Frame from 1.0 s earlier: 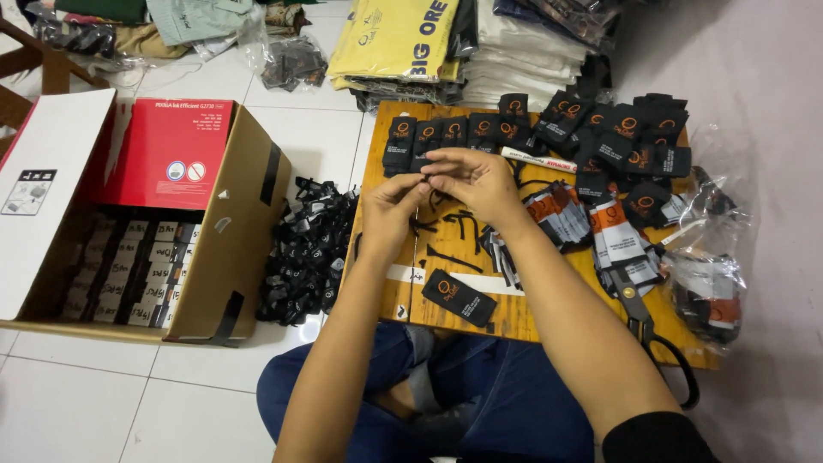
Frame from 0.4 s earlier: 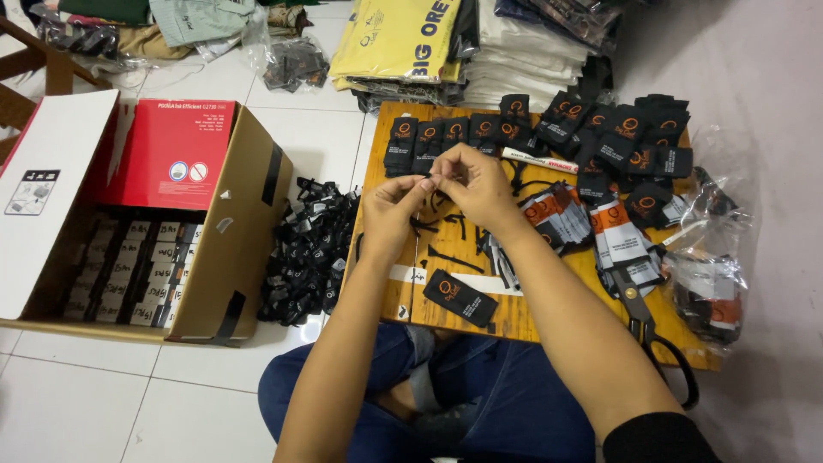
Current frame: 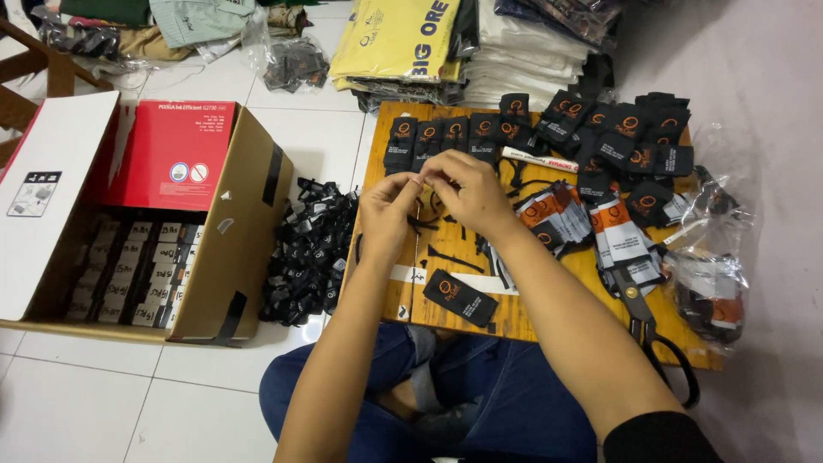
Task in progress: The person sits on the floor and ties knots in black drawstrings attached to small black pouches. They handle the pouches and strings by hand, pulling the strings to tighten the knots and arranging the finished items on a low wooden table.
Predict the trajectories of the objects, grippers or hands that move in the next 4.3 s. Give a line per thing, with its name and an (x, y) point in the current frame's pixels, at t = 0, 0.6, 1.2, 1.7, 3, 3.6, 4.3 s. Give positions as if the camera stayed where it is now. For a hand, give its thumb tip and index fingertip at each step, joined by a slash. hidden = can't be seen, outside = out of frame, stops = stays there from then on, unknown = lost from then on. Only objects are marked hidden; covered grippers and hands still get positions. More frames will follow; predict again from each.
right hand: (427, 175)/(420, 177) (433, 175)/(430, 176) (432, 174)/(437, 182) (426, 173)/(424, 173) (437, 172)/(437, 171) (436, 191)/(423, 160) (440, 182)/(432, 176)

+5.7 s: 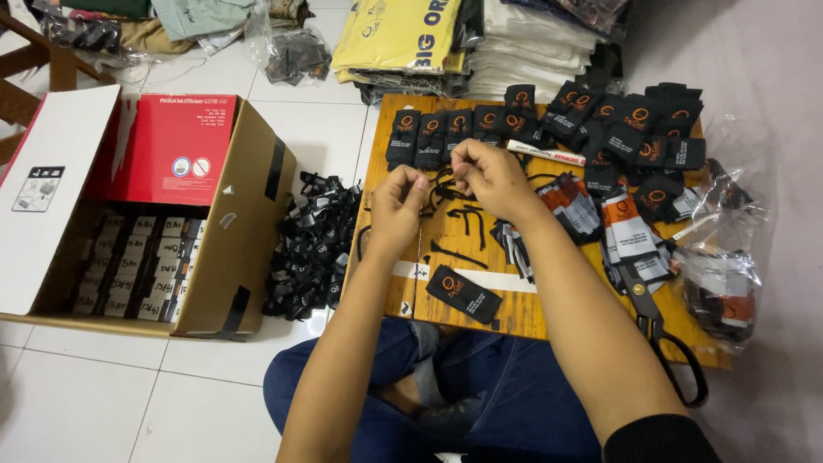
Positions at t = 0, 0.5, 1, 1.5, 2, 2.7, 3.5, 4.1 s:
left hand: (423, 178)/(429, 187) (443, 192)/(443, 199) (426, 181)/(433, 186) (432, 184)/(435, 192) (441, 184)/(446, 185) (432, 174)/(435, 166) (428, 173)/(431, 168) (418, 174)/(423, 165)
right hand: (449, 163)/(452, 173) (463, 151)/(467, 166) (469, 143)/(457, 138) (449, 169)/(449, 174) (458, 154)/(455, 158) (418, 205)/(426, 158) (431, 185)/(434, 152) (454, 152)/(447, 150)

